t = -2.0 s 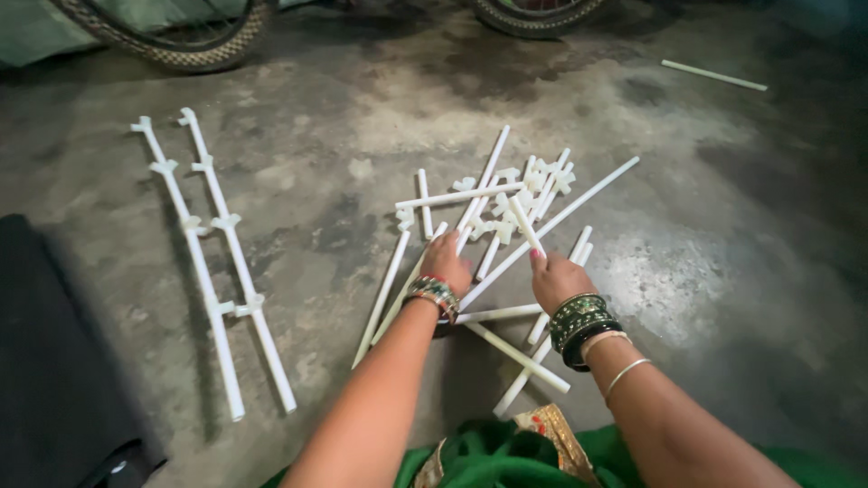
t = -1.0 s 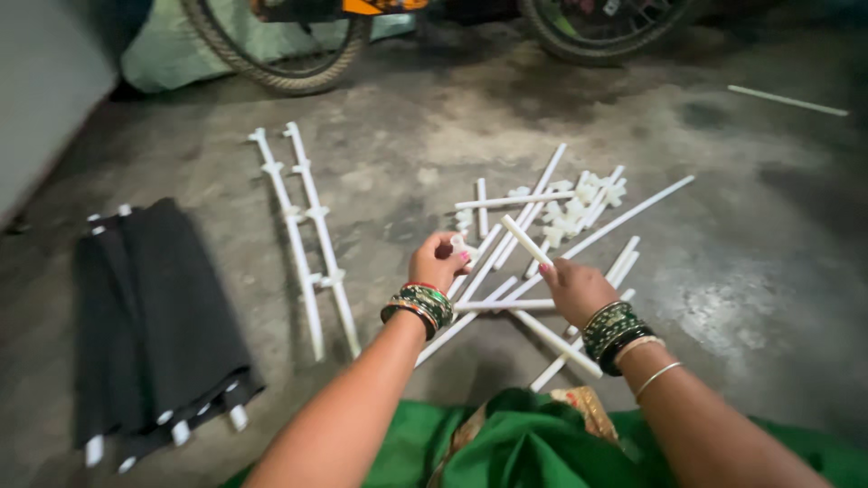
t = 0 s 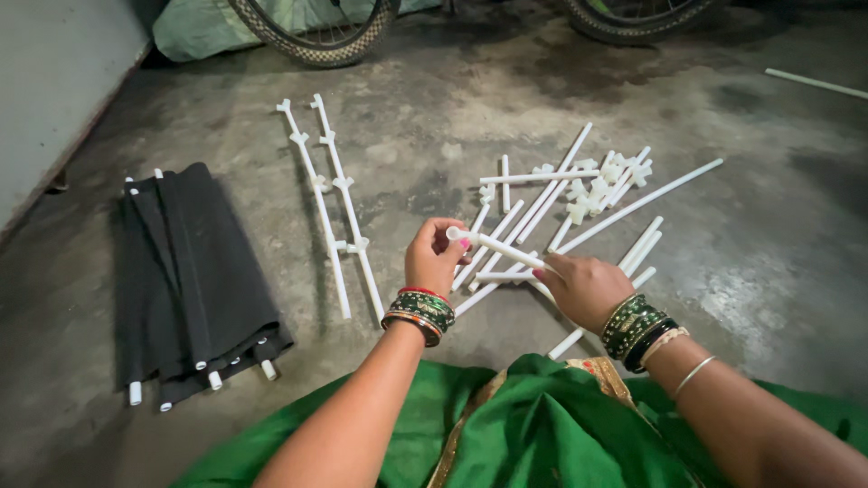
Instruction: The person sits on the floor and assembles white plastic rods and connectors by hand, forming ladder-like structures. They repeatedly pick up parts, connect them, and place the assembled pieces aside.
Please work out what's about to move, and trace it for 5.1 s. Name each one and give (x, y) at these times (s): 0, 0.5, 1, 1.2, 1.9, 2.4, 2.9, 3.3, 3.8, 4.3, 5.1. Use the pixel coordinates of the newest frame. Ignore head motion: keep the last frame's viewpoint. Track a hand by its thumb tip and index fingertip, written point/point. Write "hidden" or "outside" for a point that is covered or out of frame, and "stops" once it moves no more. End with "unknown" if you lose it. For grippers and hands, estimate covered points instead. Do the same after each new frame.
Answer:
white plastic rod with end connector: (522, 258) (524, 261) (523, 268) (523, 256) (531, 251) (536, 259) (536, 251) (536, 252) (521, 241) (517, 239) (521, 252)
white plastic connector: (457, 235) (461, 249) (458, 249) (460, 241) (449, 243) (459, 284) (462, 241) (461, 241) (449, 225) (444, 233) (453, 236)
left hand: (463, 241)/(462, 228) (474, 255)/(478, 249) (477, 253)/(472, 263) (476, 243)/(471, 250) (467, 241)/(459, 251) (473, 263)/(469, 284) (469, 243)/(466, 223) (472, 248)/(474, 226) (457, 233)/(459, 206) (453, 239)/(455, 217) (461, 246)/(464, 219)
right hand: (538, 273)/(548, 270) (538, 274)/(557, 272) (530, 277)/(552, 272) (535, 263)/(550, 258) (626, 230)/(607, 239) (625, 215)/(608, 229) (619, 237)/(614, 250) (614, 239)/(612, 257) (603, 238)/(593, 253) (599, 229)/(594, 247) (596, 262)/(586, 276)

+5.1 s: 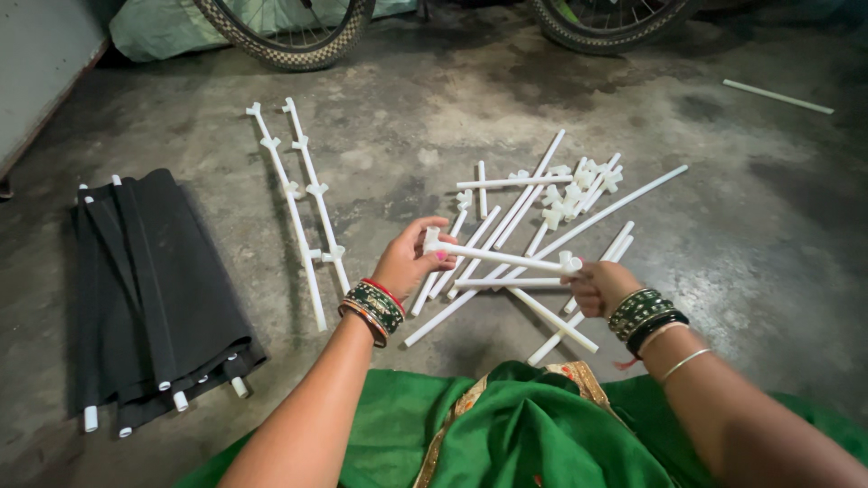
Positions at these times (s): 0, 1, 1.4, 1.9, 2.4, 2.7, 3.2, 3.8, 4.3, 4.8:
white plastic rod with end connector: (503, 258) (514, 259) (513, 263) (512, 260) (511, 259) (512, 260) (513, 261) (495, 267) (521, 274) (541, 252)
white plastic connector: (434, 243) (444, 252) (443, 254) (437, 252) (441, 253) (444, 255) (446, 255) (427, 251) (482, 257) (515, 231)
left hand: (443, 253)/(445, 225) (454, 259)/(455, 248) (452, 259)/(452, 257) (449, 247)/(448, 255) (429, 227)/(452, 236) (432, 235)/(449, 243) (436, 241)/(447, 252) (436, 248)/(438, 245) (481, 264)/(476, 254) (463, 242)/(458, 225)
right hand: (576, 265)/(567, 280) (591, 252)/(586, 255) (590, 256)/(582, 256) (591, 245)/(580, 253) (590, 248)/(579, 257) (590, 245)/(579, 262) (592, 254)/(584, 260) (573, 248)/(561, 260) (518, 284)/(518, 263) (542, 260)/(541, 248)

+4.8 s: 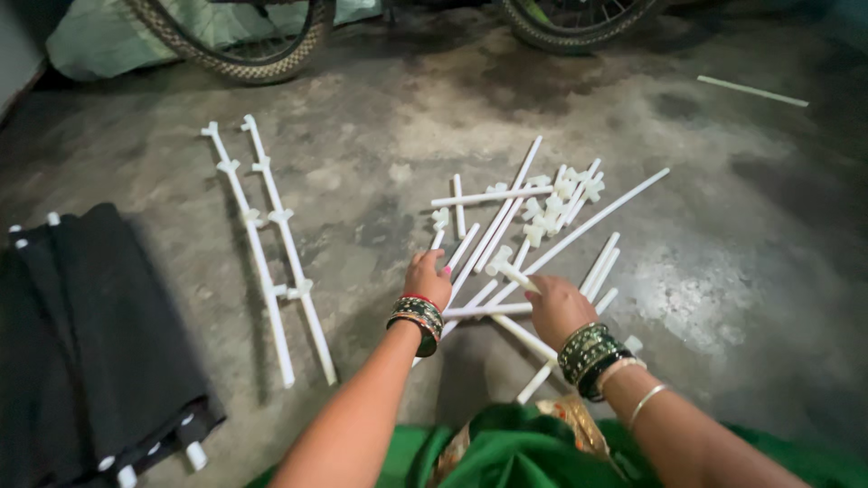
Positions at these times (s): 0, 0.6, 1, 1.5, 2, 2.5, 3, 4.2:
white plastic rod with end connector: (529, 283) (543, 272) (542, 272) (524, 278) (511, 301) (509, 305) (604, 321) (603, 316)
white plastic connector: (500, 262) (519, 246) (517, 248) (504, 255) (481, 279) (479, 295) (479, 313) (498, 307)
short white plastic rod: (458, 206) (458, 206) (442, 239) (401, 274) (454, 290) (422, 306) (392, 326) (440, 314)
left hand: (446, 271)/(440, 252) (472, 240)/(460, 242) (452, 261)/(457, 247) (397, 245)/(400, 234) (454, 297)/(461, 279) (453, 303)/(461, 287) (456, 318)/(459, 311) (457, 317)/(447, 318)
right hand: (531, 293)/(529, 278) (541, 279)/(545, 266) (541, 279)/(542, 262) (529, 293)/(522, 270) (514, 313)/(506, 292) (501, 307)/(498, 298) (513, 323)/(510, 310) (504, 325)/(509, 296)

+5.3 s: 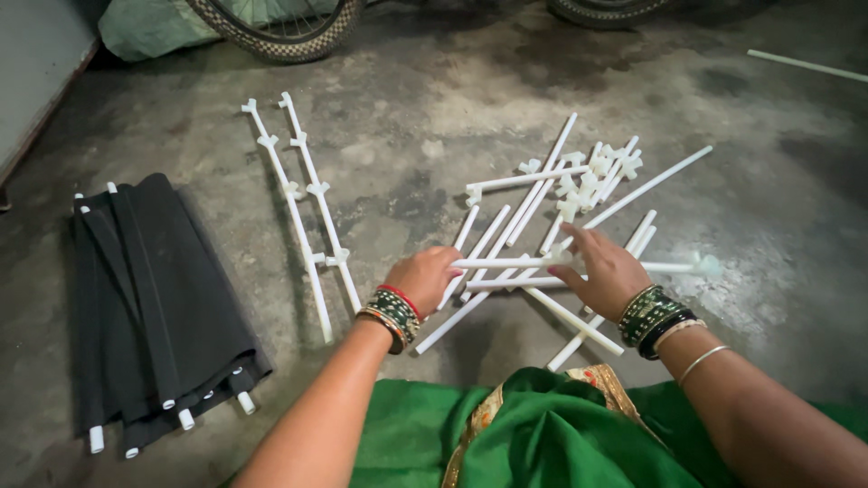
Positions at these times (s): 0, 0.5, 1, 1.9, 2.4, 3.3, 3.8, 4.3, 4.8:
white plastic rod with end connector: (644, 267) (691, 294) (704, 327) (711, 328) (723, 335) (708, 327) (725, 322) (722, 304) (707, 326)
short white plastic rod: (491, 263) (513, 253) (548, 228) (537, 232) (529, 257) (518, 265) (514, 266) (512, 279) (512, 258)
white plastic connector: (473, 195) (473, 195) (465, 188) (467, 222) (458, 248) (460, 255) (458, 258) (457, 279) (456, 242)
left hand: (456, 271)/(457, 261) (467, 262)/(472, 235) (479, 200)/(479, 186) (450, 214)/(458, 216) (447, 240)/(455, 232) (448, 235)/(458, 249) (447, 239)/(459, 256) (446, 252)/(460, 266) (468, 244)/(467, 229)
right hand: (554, 269)/(563, 227) (542, 268)/(546, 255) (566, 250)/(572, 240) (558, 256)/(563, 244) (556, 280)/(559, 263) (542, 280)/(543, 262) (543, 283)/(550, 270) (543, 293)/(553, 283) (540, 280)/(542, 259)

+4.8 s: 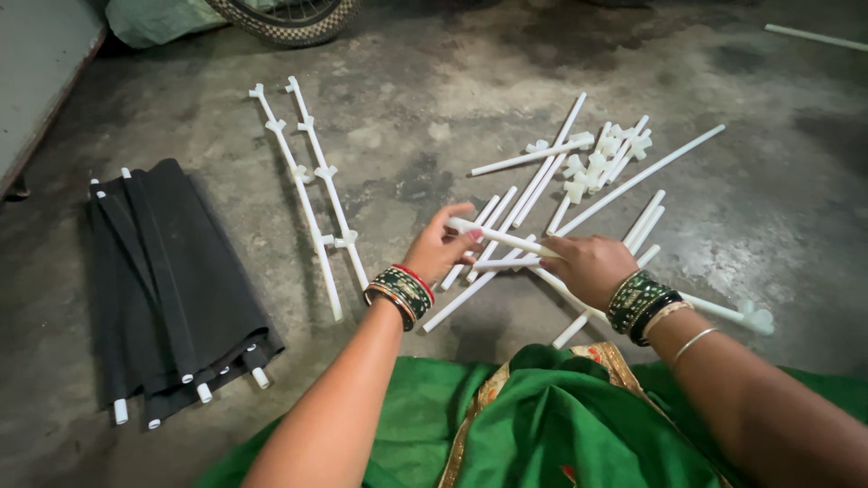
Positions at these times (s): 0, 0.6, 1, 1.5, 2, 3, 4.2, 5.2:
white plastic rod with end connector: (705, 305) (694, 260) (686, 266) (676, 262) (683, 266) (666, 213) (793, 216) (857, 265)
white plastic connector: hidden (594, 239) (574, 246) (568, 239) (576, 241) (577, 220) (694, 216) (752, 233)
short white plastic rod: (513, 240) (517, 239) (505, 241) (504, 230) (505, 233) (513, 233) (615, 229) (671, 219)
white plastic connector: (457, 225) (446, 232) (434, 224) (431, 210) (436, 213) (444, 238) (546, 235) (591, 201)
left hand: (470, 227)/(468, 212) (461, 219)/(460, 225) (447, 217)/(439, 229) (446, 205)/(434, 213) (445, 203)/(436, 217) (451, 224)/(455, 240) (459, 280)/(469, 262) (525, 235)/(520, 223)
right hand: (540, 262)/(542, 241) (569, 240)/(592, 226) (554, 259)/(567, 235) (545, 247)/(566, 227) (554, 249)/(573, 229) (598, 218)/(617, 222) (615, 223)/(614, 225) (669, 213)/(662, 221)

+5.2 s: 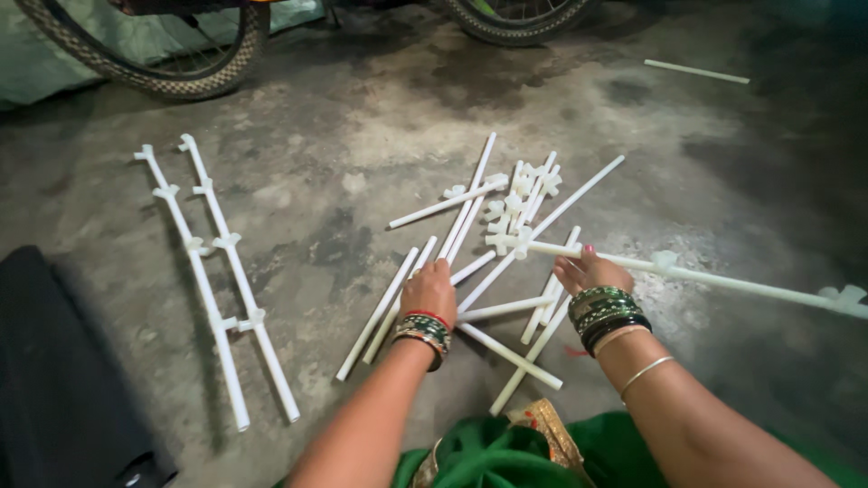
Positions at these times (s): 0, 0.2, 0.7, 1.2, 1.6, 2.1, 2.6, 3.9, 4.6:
white plastic rod with end connector: (759, 289) (749, 283) (724, 279) (718, 284) (687, 279) (683, 252) (672, 243) (689, 204) (619, 335)
white plastic connector: (665, 263) (659, 260) (640, 262) (638, 264) (621, 261) (622, 250) (614, 245) (615, 228) hidden
short white plastic rod: (590, 255) (585, 254) (567, 262) (569, 257) (557, 258) (559, 260) (554, 259) (551, 262) (475, 323)
white plastic connector: (513, 243) (510, 245) (496, 257) (497, 246) (491, 249) (497, 265) (491, 268) (488, 289) (426, 322)
white plastic rod: (469, 270) (428, 274) (435, 303) (435, 302) (419, 301) (413, 316) (402, 317) (403, 339) (360, 369)
left hand: (450, 287)/(444, 275) (407, 282)/(401, 271) (408, 315)/(419, 301) (406, 314)/(418, 299) (388, 315)/(406, 292) (396, 312)/(397, 301) (388, 308)/(390, 300) (399, 329)/(402, 319) (415, 318)/(419, 306)
right hand: (587, 250)/(582, 256) (583, 247)/(577, 254) (567, 256)/(561, 263) (569, 253)/(562, 259) (554, 255)/(549, 253) (556, 255)/(557, 257) (550, 255)/(548, 257) (548, 259)/(548, 257) (450, 308)/(463, 280)

